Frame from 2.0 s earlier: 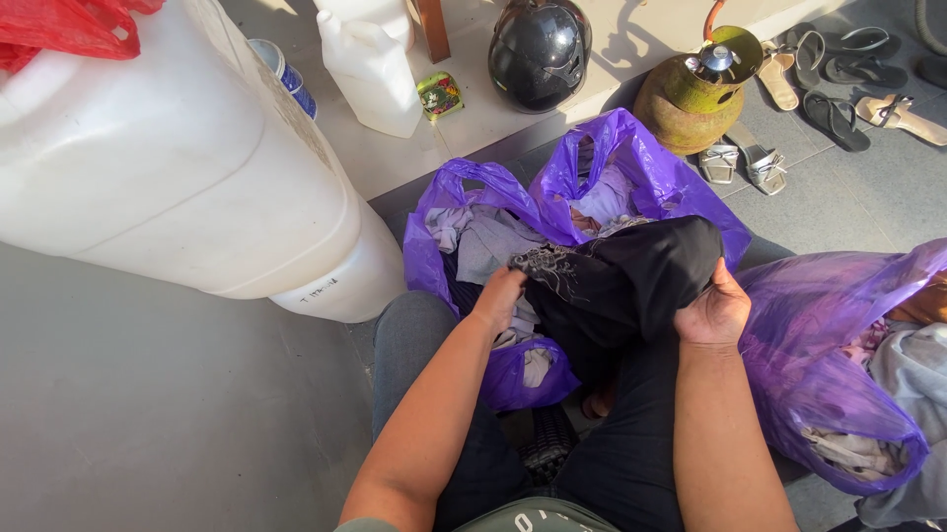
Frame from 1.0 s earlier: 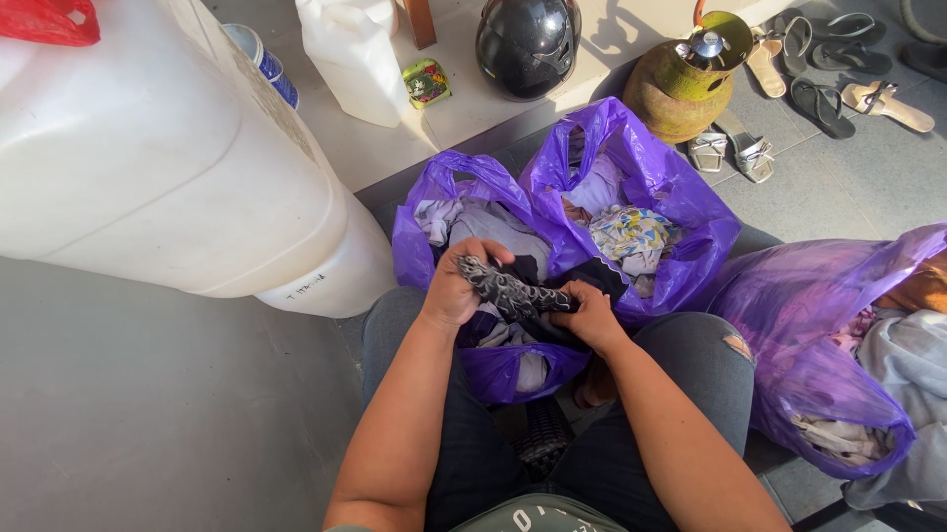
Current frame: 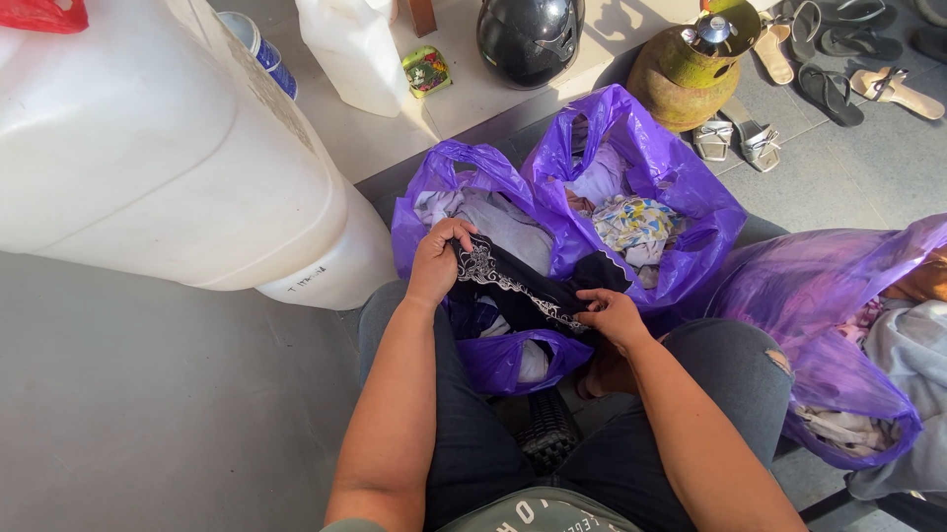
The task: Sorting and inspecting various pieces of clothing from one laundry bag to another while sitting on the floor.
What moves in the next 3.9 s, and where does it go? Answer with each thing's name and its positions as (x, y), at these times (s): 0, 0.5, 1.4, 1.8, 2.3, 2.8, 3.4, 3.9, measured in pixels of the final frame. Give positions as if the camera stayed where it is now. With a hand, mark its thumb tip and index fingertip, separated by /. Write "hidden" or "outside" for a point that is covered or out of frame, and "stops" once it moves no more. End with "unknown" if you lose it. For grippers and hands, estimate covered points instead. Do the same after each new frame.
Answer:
black embroidered garment: (527, 293) (532, 296) (528, 248) (505, 212) (510, 228) (608, 261) (467, 221) (487, 259)
left hand: (452, 237)/(471, 253) (477, 307)/(469, 286) (510, 246)/(501, 218) (487, 204)/(483, 187) (507, 234)/(504, 217) (541, 290)/(483, 221) (476, 236)/(446, 203) (474, 261)/(440, 231)
right hand: (576, 321)/(579, 294) (586, 313)/(598, 306) (569, 294)/(594, 238) (531, 302)/(578, 240) (557, 279)/(587, 226) (602, 278)/(627, 236) (562, 284)/(573, 250) (558, 296)/(560, 284)

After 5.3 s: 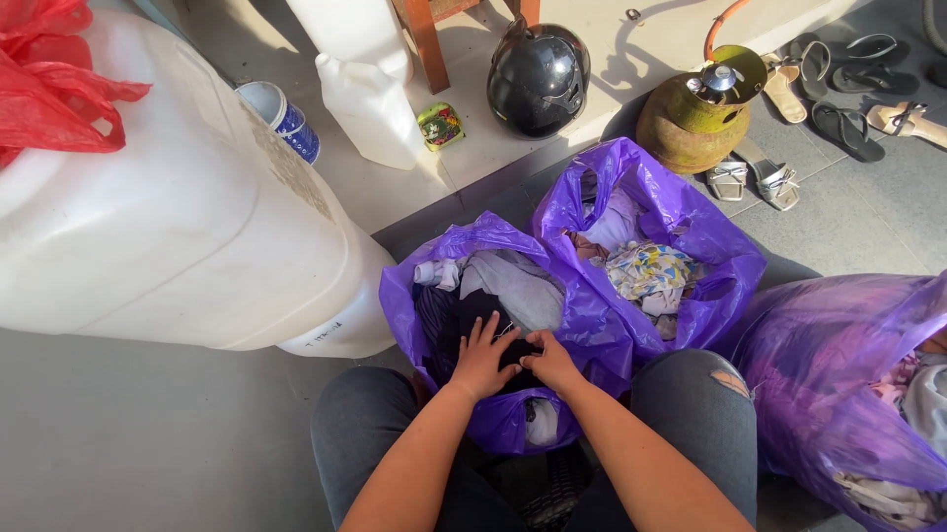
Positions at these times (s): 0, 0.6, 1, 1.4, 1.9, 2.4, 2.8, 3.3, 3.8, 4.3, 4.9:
white garment with blue and yellow print: (647, 273) (647, 273) (647, 273) (647, 273) (638, 268) (641, 267) (665, 268) (623, 292) (615, 304) (614, 296) (627, 293)
purple plastic bag: (503, 325) (508, 323) (503, 321) (505, 315) (508, 303) (512, 305) (513, 321) (510, 333) stops
left hand: (517, 368)/(517, 331) (502, 365)/(500, 335) (510, 365)/(509, 343) (552, 338)/(548, 332) (563, 334)/(567, 327) (553, 317)/(555, 308) (565, 319)/(568, 314) (564, 325)/(569, 316) (567, 329)/(569, 307) (543, 344)/(554, 340) (548, 334)/(575, 336)
right hand: (521, 361)/(527, 339) (533, 370)/(530, 367) (549, 350)/(547, 342) (587, 314)/(583, 303) (623, 309)/(623, 302) (667, 277)/(672, 270) (706, 264)/(710, 262) (603, 325)/(611, 320) (661, 298)/(667, 305) (656, 302)/(666, 302) (658, 319)/(665, 317)

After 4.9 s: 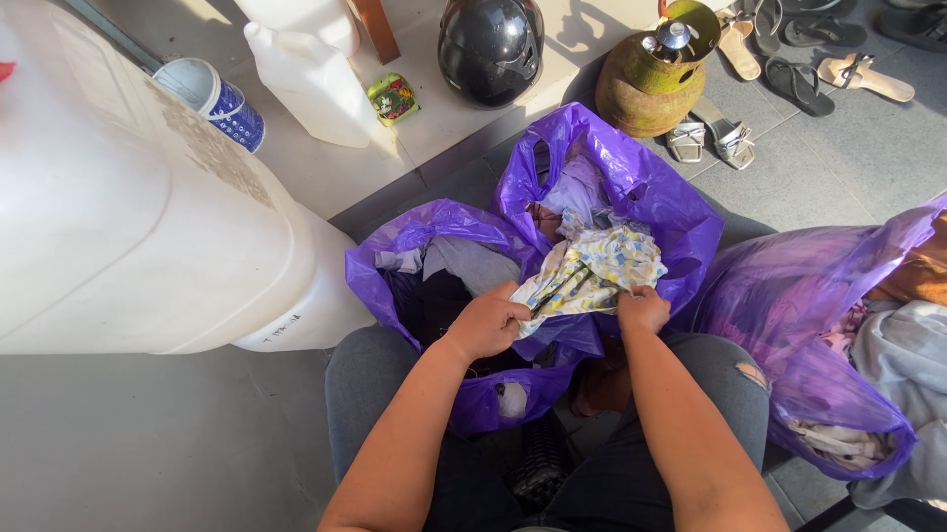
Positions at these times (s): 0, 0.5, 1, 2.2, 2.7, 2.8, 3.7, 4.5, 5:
white garment with blue and yellow print: (589, 272) (592, 270) (599, 272) (611, 269) (579, 285) (571, 285) (577, 292) (584, 311) (530, 267)
left hand: (509, 319)/(536, 319) (509, 302)/(502, 294) (507, 293)/(502, 295) (511, 286)/(504, 281) (556, 326)/(535, 290) (559, 333)/(535, 296) (561, 328)/(551, 285) (588, 365)/(592, 363) (466, 271)/(452, 280)
right hand: (623, 294)/(630, 292) (700, 266)/(706, 265) (701, 263)/(708, 262) (729, 261)/(730, 261) (550, 306)/(554, 291) (533, 318)/(537, 301) (542, 322)/(540, 303) (601, 284)/(585, 290) (669, 273)/(658, 283)

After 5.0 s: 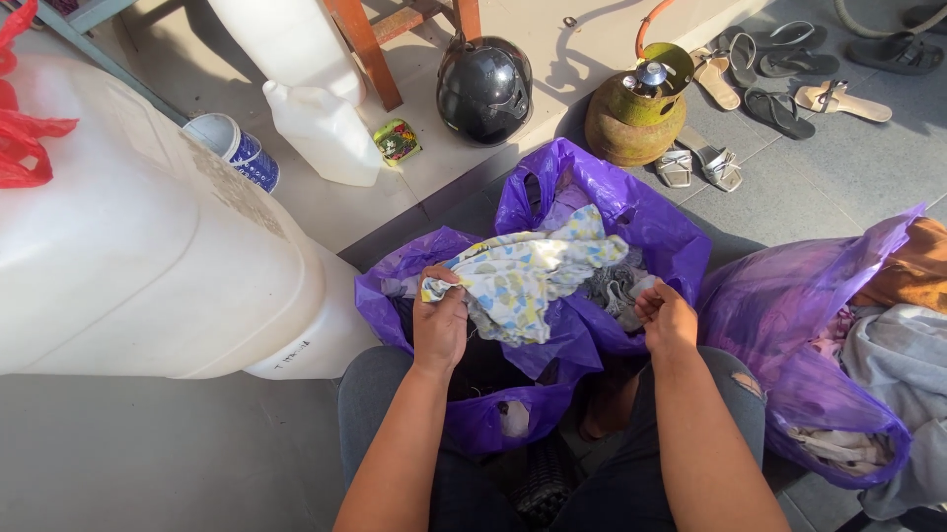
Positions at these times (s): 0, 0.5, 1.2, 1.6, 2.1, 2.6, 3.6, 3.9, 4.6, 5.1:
white garment with blue and yellow print: (521, 275) (516, 322) (526, 334) (529, 290) (565, 305) (483, 278) (518, 283) (446, 300) (453, 292) (532, 328)
left hand: (463, 283)/(450, 291) (469, 321)/(464, 308) (491, 350)/(494, 334) (431, 286)/(430, 276) (547, 355)/(512, 262) (495, 284)/(469, 266) (489, 322)/(479, 295) (478, 291)/(442, 294) (470, 320)/(442, 297) (529, 357)/(517, 329)
right hand: (661, 282)/(651, 292) (564, 312)/(563, 296) (527, 328)/(543, 288) (618, 296)/(623, 275) (611, 286)/(613, 265) (555, 298)/(562, 267) (536, 312)/(540, 278) (515, 314)/(526, 301) (542, 319)/(553, 299) (588, 287)/(585, 273)

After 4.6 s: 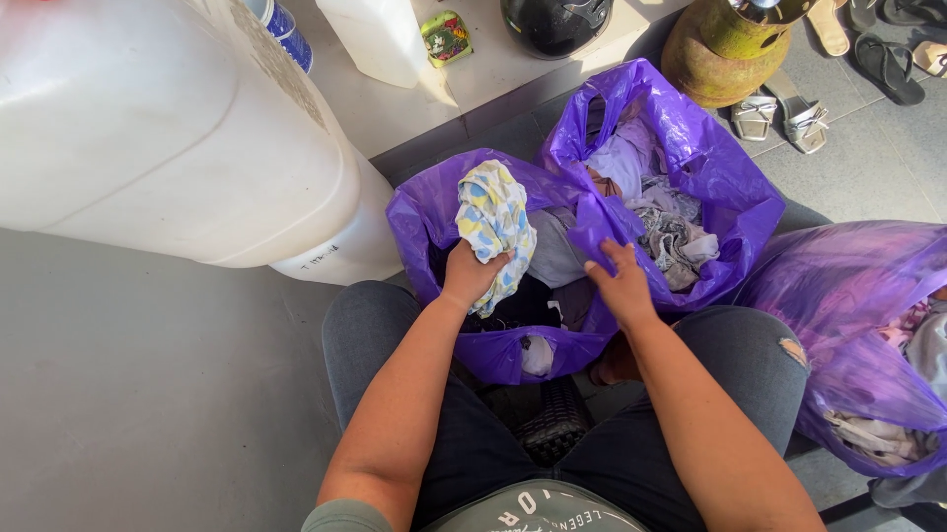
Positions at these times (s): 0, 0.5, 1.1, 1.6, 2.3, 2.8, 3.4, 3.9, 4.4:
white garment with blue and yellow print: (496, 225) (569, 274) (574, 292) (559, 316) stops
pale lavender shirt: (623, 160) (623, 160) (623, 160) (623, 160) (623, 160) (623, 160) (623, 160) (604, 161) (649, 141)
purple plastic bag: (506, 266) (510, 260) (519, 246) (516, 251) (507, 256) (498, 250) (490, 228) (488, 228) (487, 245)
left hand: (509, 256)/(481, 228) (560, 303)/(551, 274) (573, 325)/(580, 298) (555, 225)/(561, 216) (564, 244)/(560, 243) (571, 249)/(592, 217) (567, 259)/(567, 227) stops
right hand: (585, 266)/(599, 247) (643, 239)/(643, 224) (600, 258)/(592, 236) (580, 260)/(571, 245) (586, 254)/(581, 252) (570, 251)/(562, 239) (607, 200)/(623, 186) (592, 205)/(594, 212) (703, 182)/(704, 158)

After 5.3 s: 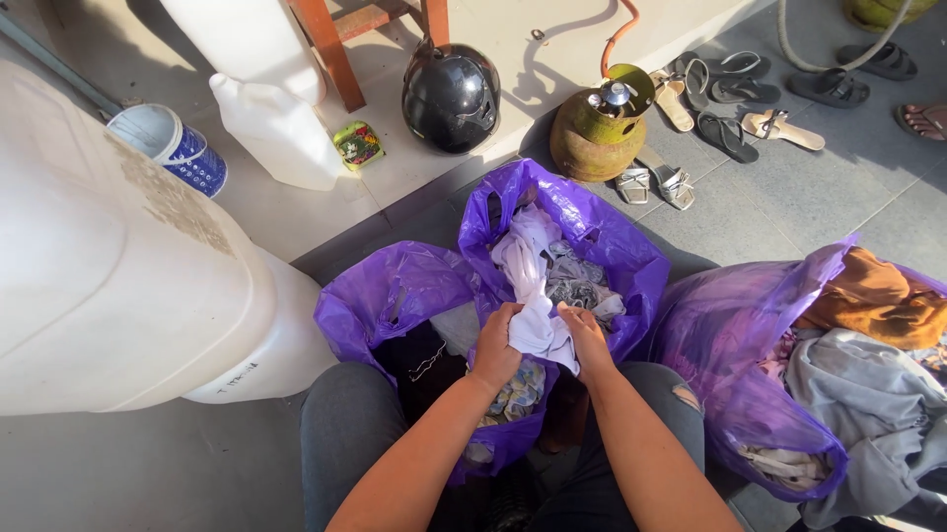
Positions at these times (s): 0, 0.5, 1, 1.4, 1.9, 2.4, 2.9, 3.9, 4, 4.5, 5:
pale lavender shirt: (533, 288) (552, 316) (523, 342) (515, 339) (525, 349) (533, 338) (561, 293) (557, 329) (559, 346) (563, 310) (539, 316)
left hand: (528, 324)/(527, 315) (528, 386)/(551, 369) (480, 321)/(477, 315) (477, 323)/(476, 319) (528, 373)/(527, 359) (466, 309)/(473, 303) (440, 302)/(481, 288) (496, 328)/(467, 282) (509, 332)/(476, 275) (444, 286)/(427, 277) (517, 329)/(512, 335)
right hand: (558, 303)/(560, 314) (550, 306)/(556, 295) (513, 331)/(511, 325) (539, 308)/(534, 321) (533, 311)/(539, 311) (556, 337)/(554, 301) (547, 341)/(542, 308) (597, 296)/(581, 299) (606, 300)/(572, 302) (633, 243)/(631, 225) (583, 242)/(605, 230)

